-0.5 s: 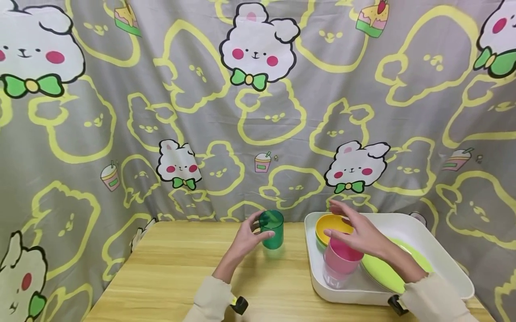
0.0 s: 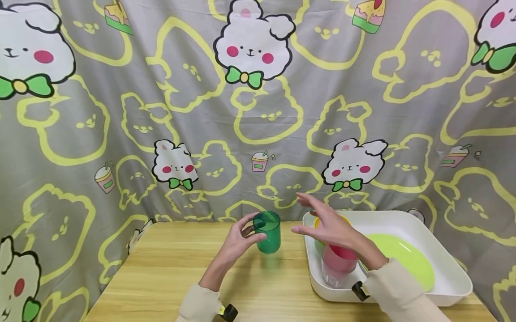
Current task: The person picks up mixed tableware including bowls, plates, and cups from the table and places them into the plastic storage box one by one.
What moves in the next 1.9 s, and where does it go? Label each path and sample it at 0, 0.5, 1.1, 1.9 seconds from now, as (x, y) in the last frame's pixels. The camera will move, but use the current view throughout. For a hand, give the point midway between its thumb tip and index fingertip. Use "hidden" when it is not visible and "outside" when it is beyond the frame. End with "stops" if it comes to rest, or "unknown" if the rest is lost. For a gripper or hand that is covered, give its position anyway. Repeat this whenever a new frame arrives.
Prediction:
green translucent cup: (268, 233) (266, 235) (268, 241) (319, 224)
left hand: (264, 225) (260, 229) (262, 235) (244, 234)
right hand: (295, 212) (277, 221) (270, 233) (324, 216)

